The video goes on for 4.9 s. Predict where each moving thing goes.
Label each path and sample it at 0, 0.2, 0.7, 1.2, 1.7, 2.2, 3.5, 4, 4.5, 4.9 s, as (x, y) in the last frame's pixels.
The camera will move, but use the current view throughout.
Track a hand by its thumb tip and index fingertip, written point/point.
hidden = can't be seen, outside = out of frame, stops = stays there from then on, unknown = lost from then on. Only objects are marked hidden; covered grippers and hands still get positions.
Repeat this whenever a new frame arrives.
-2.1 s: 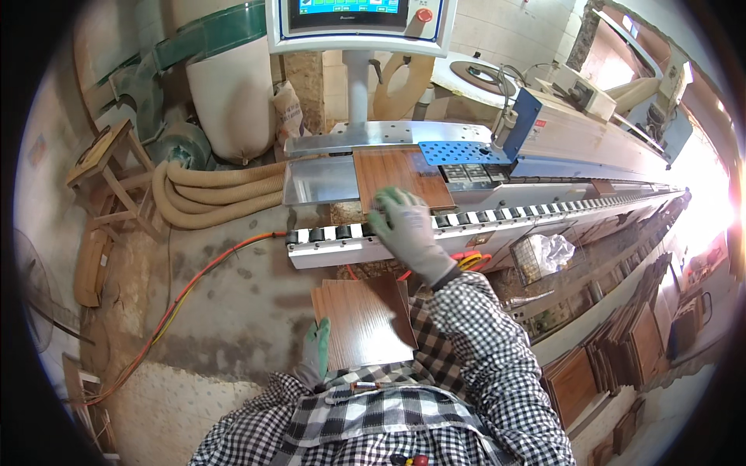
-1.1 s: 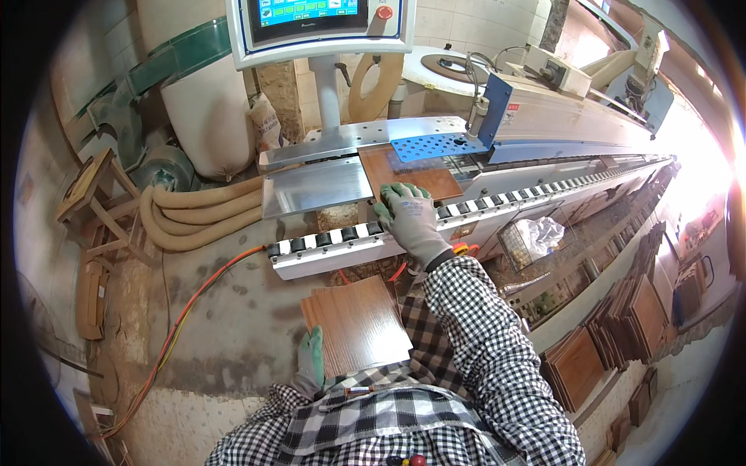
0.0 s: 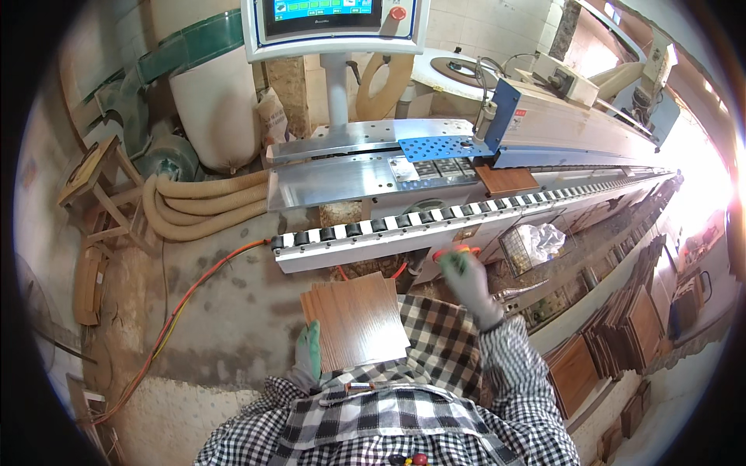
brown wood-grain panel: hidden (360, 321) (374, 323) (394, 219) (376, 177) (376, 175) (470, 178) (545, 181) stops
brown wood-grain panel: hidden hidden hidden hidden hidden hidden hidden hidden (364, 324) (407, 288)
right hand: (444, 262)/(447, 254) (404, 340)/(405, 342) (431, 341)/(421, 341) (466, 232)/(456, 232) (426, 199)/(433, 188) (344, 213)/(351, 197) (430, 199)/(442, 184) (454, 232)/(460, 223) (408, 342)/(402, 341) (471, 301)/(455, 300)

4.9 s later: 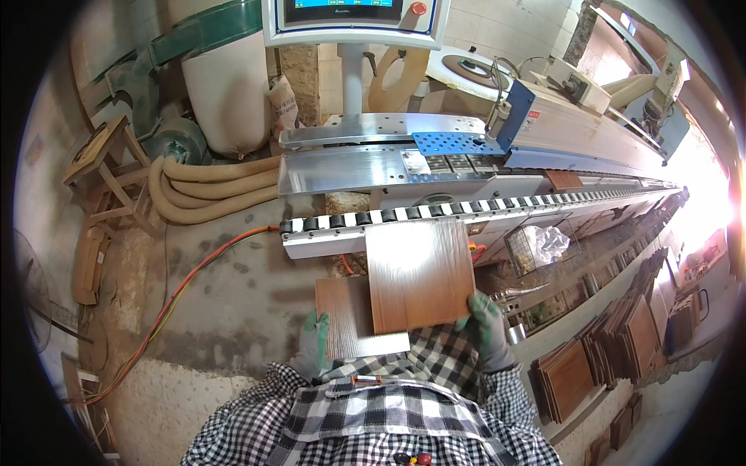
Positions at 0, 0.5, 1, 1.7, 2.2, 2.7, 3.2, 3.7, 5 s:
brown wood-grain panel: (420, 274) (401, 168) (401, 158) (437, 158) (475, 164) (497, 171) (553, 178) stops
brown wood-grain panel: (354, 319) (362, 314) (360, 316) (361, 316) (361, 315) (361, 315) (360, 315) (383, 237) (388, 171)
left hand: (326, 316)/(334, 316) (328, 316)/(333, 313) (327, 318)/(333, 315) (324, 316)/(329, 314) (323, 318)/(330, 316) (323, 316)/(331, 312) (325, 316)/(331, 314) (360, 282)/(350, 243) (355, 209)/(353, 179)
right hand: (474, 297)/(458, 295) (449, 192)/(447, 185) (367, 200)/(373, 186) (387, 197)/(392, 183) (428, 193)/(436, 184) (465, 189)/(473, 183) (395, 333)/(394, 334) (435, 258)/(419, 258) (485, 342)/(482, 342)

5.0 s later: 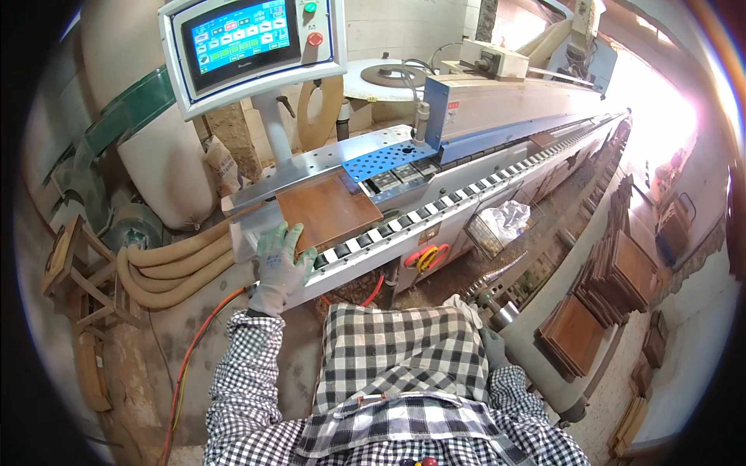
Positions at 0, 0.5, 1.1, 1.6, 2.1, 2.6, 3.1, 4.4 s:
brown wood-grain panel: (328, 209) (358, 208) (399, 195) (421, 190) (584, 174) stops
stack of brown wood-grain panels: (571, 334) (571, 334) (571, 334) (571, 334) (576, 331) (581, 328) (576, 328) (547, 324)
left hand: (310, 253)/(299, 226) (310, 246)/(302, 222) (349, 228)/(338, 205) (375, 214)/(363, 193) (500, 255)/(500, 241) (549, 342)/(528, 329) (553, 342)/(537, 317) (533, 322)/(506, 317)
right hand: (481, 330)/(478, 330) (526, 335)/(525, 327) (601, 367)/(593, 367) (603, 360)/(586, 358) (596, 352)/(586, 348) (587, 349)/(576, 350) (581, 357)/(571, 356) (558, 350)/(546, 344)

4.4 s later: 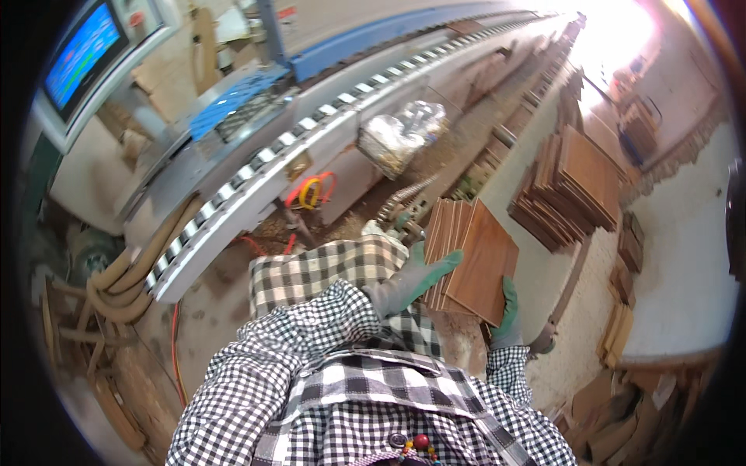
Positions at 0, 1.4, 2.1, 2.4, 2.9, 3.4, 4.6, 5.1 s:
stack of brown wood-grain panels: (471, 260) (273, 310) (281, 307) (272, 311) stops
brown wood-grain panel: hidden (146, 293) (64, 248) (93, 207) (200, 124) (244, 35) stops
brown wood-grain panel: hidden hidden hidden hidden hidden hidden (123, 212) (98, 219)
left hand: (457, 255)/(432, 245) (230, 335)/(243, 322) (236, 332)/(250, 319) (229, 337)/(244, 322) (226, 337)/(244, 319) (228, 337)/(246, 321) (239, 336)/(249, 323) (239, 335)/(246, 320)
right hand: (506, 280)/(494, 271) (307, 205)/(303, 197) (204, 203)/(202, 183) (222, 191)/(217, 169) (281, 124)/(292, 109) (310, 317)/(318, 306) (259, 138)/(261, 136) (191, 211)/(188, 194)

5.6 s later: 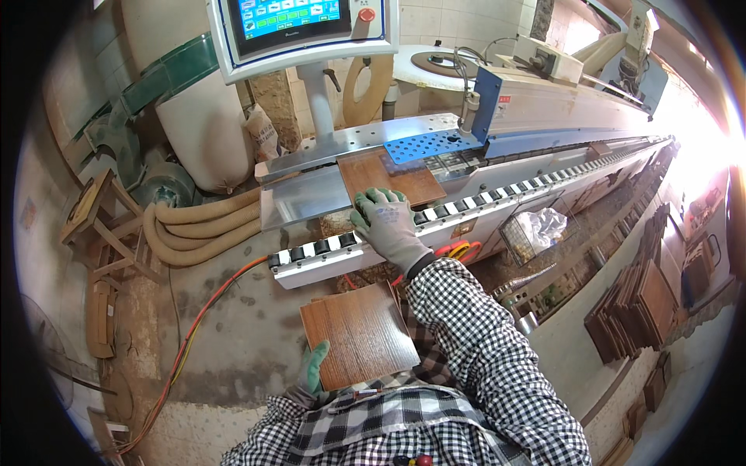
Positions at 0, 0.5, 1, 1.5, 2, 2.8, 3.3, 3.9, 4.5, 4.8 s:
brown wood-grain panel: (388, 179) (418, 173) (464, 171) (499, 174) (499, 174) (499, 174) (499, 174) (499, 174) hidden hidden
brown wood-grain panel: hidden hidden hidden hidden (359, 339) (353, 193) (272, 207) (369, 183) (417, 175) (442, 175)
right hand: (355, 216)/(361, 200) (386, 213)/(393, 192) (439, 190)/(451, 179) (415, 335)/(415, 330) (421, 344)/(415, 338) (428, 196)/(427, 188) (352, 222)/(355, 204) (351, 220)/(353, 200) (390, 208)/(395, 190) (416, 198)/(424, 184)

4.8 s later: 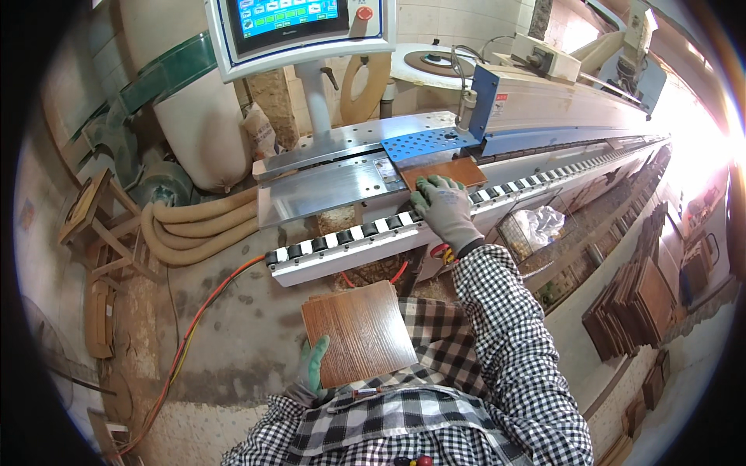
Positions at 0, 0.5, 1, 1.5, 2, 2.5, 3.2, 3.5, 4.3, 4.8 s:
brown wood-grain panel: (439, 171) (541, 159) (541, 159) (541, 159) (541, 159) (541, 159) hidden hidden hidden hidden
brown wood-grain panel: hidden hidden (364, 334) (403, 324) (384, 189) (370, 181) (377, 179) (393, 176) (473, 168) (511, 164)
left hand: (325, 338)/(330, 329) (323, 338)/(328, 329) (311, 338)/(337, 332) (323, 337)/(336, 332) (324, 336)/(333, 331) (324, 338)/(332, 331) (320, 337)/(333, 330) (318, 337)/(329, 331) (320, 337)/(332, 330) (308, 337)/(334, 331)
right hand: (415, 195)/(422, 181) (457, 199)/(464, 192) (412, 346)/(411, 343) (454, 332)/(454, 318) (432, 190)/(428, 190) (358, 217)/(362, 202) (342, 217)/(348, 202) (360, 212)/(365, 195) (452, 186)/(460, 178) (406, 351)/(409, 349)

